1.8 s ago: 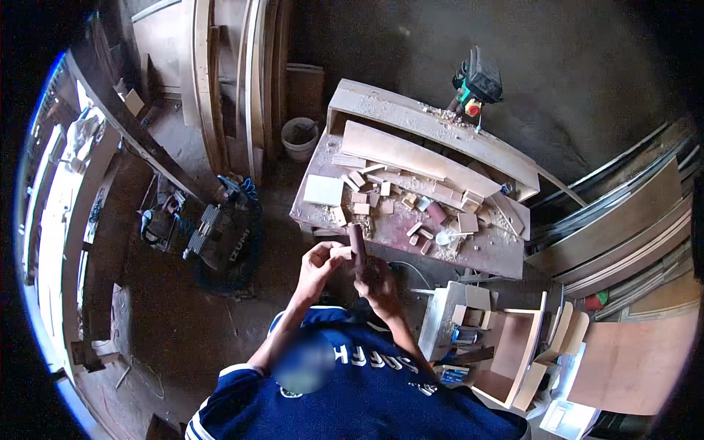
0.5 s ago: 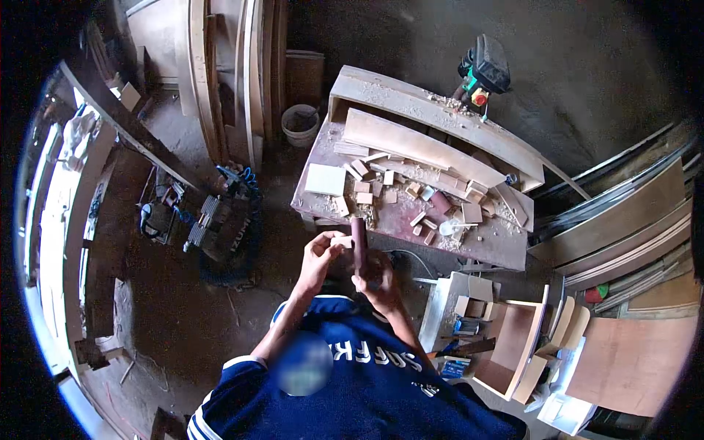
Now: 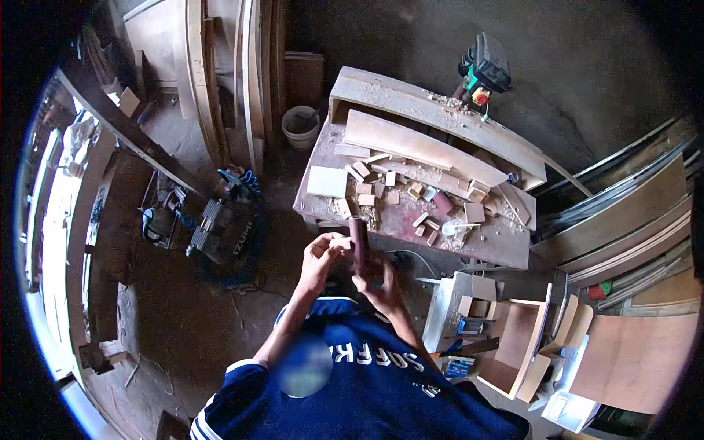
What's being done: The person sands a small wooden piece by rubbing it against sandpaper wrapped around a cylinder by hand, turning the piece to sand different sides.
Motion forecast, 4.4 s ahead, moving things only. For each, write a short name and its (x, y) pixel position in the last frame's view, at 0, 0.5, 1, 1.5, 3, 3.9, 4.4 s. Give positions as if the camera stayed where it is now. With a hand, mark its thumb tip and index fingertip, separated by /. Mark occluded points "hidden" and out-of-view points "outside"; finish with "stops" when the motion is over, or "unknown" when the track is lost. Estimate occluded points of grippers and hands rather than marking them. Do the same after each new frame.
maroon sandpaper-wrapped sanding block: (359, 244) (359, 243) (357, 241) (349, 242) (356, 260) (377, 257) (383, 260)
small pale wooden piece: (341, 243) (339, 239) (339, 239) (333, 240) (340, 252) (360, 251) (366, 254)
left hand: (340, 246)/(343, 238) (338, 242)/(341, 234) (339, 244)/(341, 235) (333, 245)/(336, 235) (344, 256)/(348, 250) (360, 253)/(363, 247) (365, 255)/(370, 251)
right hand: (355, 280)/(364, 258) (354, 278)/(363, 254) (355, 277)/(366, 253) (346, 282)/(360, 251) (357, 294)/(369, 271) (367, 290)/(387, 265) (373, 294)/(391, 272)

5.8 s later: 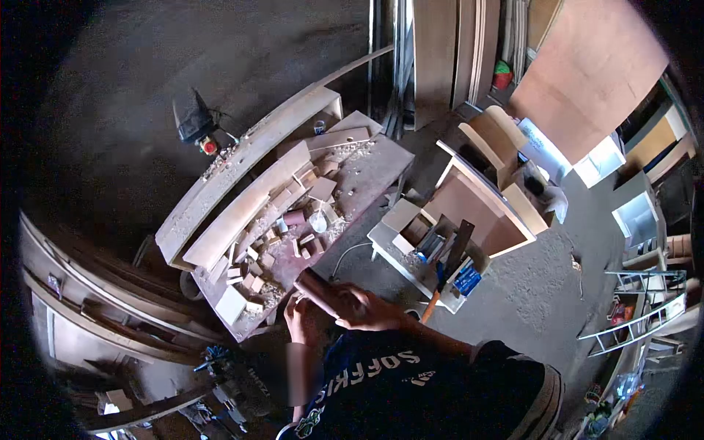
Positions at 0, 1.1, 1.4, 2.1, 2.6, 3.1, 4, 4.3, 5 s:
maroon sandpaper-wrapped sanding block: (321, 293) (361, 266) (361, 262) (354, 262) (344, 274) (315, 294) (234, 374) (234, 384) (245, 391)
small pale wooden piece: (300, 298) (338, 269) (341, 267) (337, 271) (328, 279) (300, 307) (224, 398) (227, 404) hidden
left hand: (299, 299)/(306, 292) (338, 272)/(342, 268) (341, 270)/(344, 267) (338, 272)/(341, 265) (331, 283)/(330, 275) (301, 308)/(303, 299) (228, 402)/(219, 393) (233, 409)/(221, 401) (234, 395)/(236, 389)
right hand: (341, 321)/(337, 289) (378, 298)/(374, 271) (375, 289)/(374, 259) (372, 291)/(369, 261) (363, 300)/(356, 275) (338, 318)/(326, 293) (256, 388)/(247, 369) (255, 398)/(246, 378) (266, 410)/(257, 385)

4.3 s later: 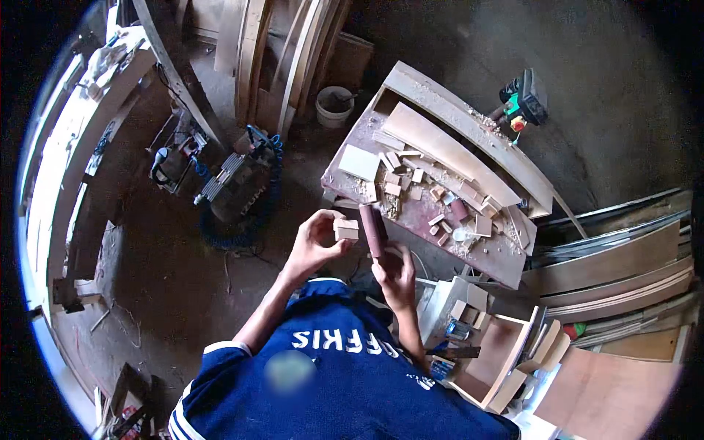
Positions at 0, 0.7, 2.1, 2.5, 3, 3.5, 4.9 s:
maroon sandpaper-wrapped sanding block: (374, 231) (370, 246) (375, 282) (380, 285) (376, 286) (376, 285) (388, 287)
small pale wooden piece: (347, 230) hidden (352, 272) (360, 278) hidden hidden hidden
left hand: (348, 242)/(344, 219) (356, 233)/(360, 231) (353, 262)/(357, 267) (359, 263)/(369, 271) (358, 266)/(369, 271) (360, 267)/(373, 269) (370, 265)/(379, 272)
right hand: (376, 266)/(389, 245) (363, 282)/(380, 258) (366, 312)/(384, 290) (365, 315)/(394, 293) (363, 319)/(392, 291) (364, 317)/(392, 292) (375, 317)/(405, 295)

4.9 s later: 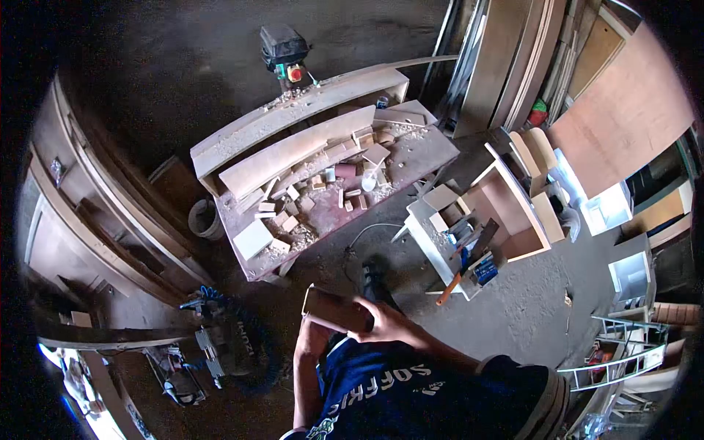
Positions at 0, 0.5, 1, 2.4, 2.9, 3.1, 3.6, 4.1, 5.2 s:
maroon sandpaper-wrapped sanding block: (336, 310) (341, 284) (371, 230) (411, 169) (406, 176) (399, 179) (385, 192) (383, 198) (317, 266)
small pale wooden piece: hidden hidden hidden (388, 171) (383, 179) (379, 182) (372, 199) (368, 205) (302, 280)
left hand: (311, 310)/(328, 302) (313, 278)/(330, 271) (345, 228)/(359, 225) (394, 175)/(387, 174) (387, 180)/(374, 177) (383, 184)/(371, 183) (375, 200)/(363, 199) (372, 205)/(362, 205) (303, 282)/(296, 281)
right hand: (354, 338)/(354, 298) (360, 313)/(362, 271) (389, 256)/(391, 214) (431, 187)/(424, 173) (425, 192)/(417, 178) (418, 195)/(412, 184) (407, 204)/(399, 194) (404, 208)/(396, 194) (346, 280)/(338, 268)

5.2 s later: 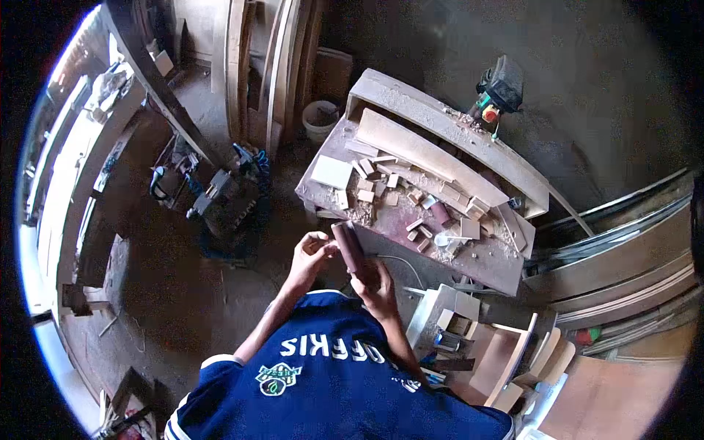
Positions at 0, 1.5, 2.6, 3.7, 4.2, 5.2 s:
maroon sandpaper-wrapped sanding block: (351, 250) (291, 267) (305, 281) (337, 275) (347, 268) (483, 272)
left hand: (330, 247)/(326, 239) (270, 259)/(273, 257) (292, 269)/(297, 266) (316, 260)/(321, 255) (336, 258)/(338, 255) (448, 253)/(448, 256)
right hand: (355, 282)/(361, 268) (289, 295)/(306, 278) (297, 308)/(314, 291) (322, 303)/(341, 290) (333, 293)/(348, 280) (470, 293)/(483, 278)

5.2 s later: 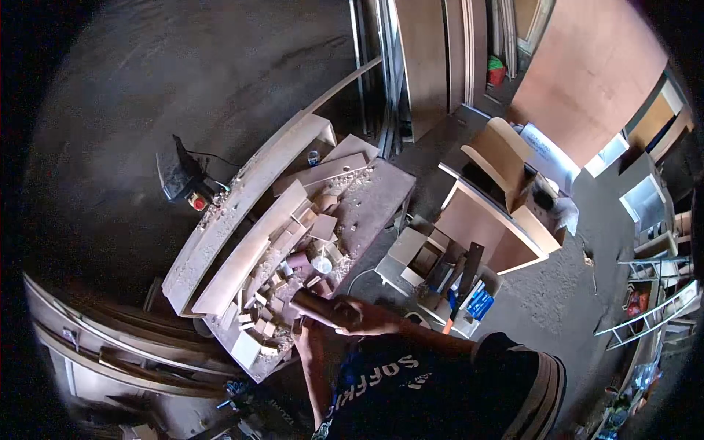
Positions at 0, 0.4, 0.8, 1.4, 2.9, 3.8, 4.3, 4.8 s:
maroon sandpaper-wrapped sanding block: (322, 309) (326, 289) (336, 260) (326, 283) (322, 294) (337, 310) (339, 305) (336, 317)
left hand: (306, 320)/(311, 317) (313, 301)/(319, 298) (298, 295)/(304, 283) (306, 291)/(319, 279) (300, 292)/(316, 274) (316, 306)/(334, 289) (317, 302)/(332, 285) (316, 318)/(328, 300)
right hand: (339, 333)/(330, 308) (346, 311)/(339, 287) (352, 282)/(351, 259) (336, 303)/(335, 270) (365, 405)/(342, 411) (337, 374)/(318, 379) (340, 393)/(325, 399) (343, 409)/(331, 417)

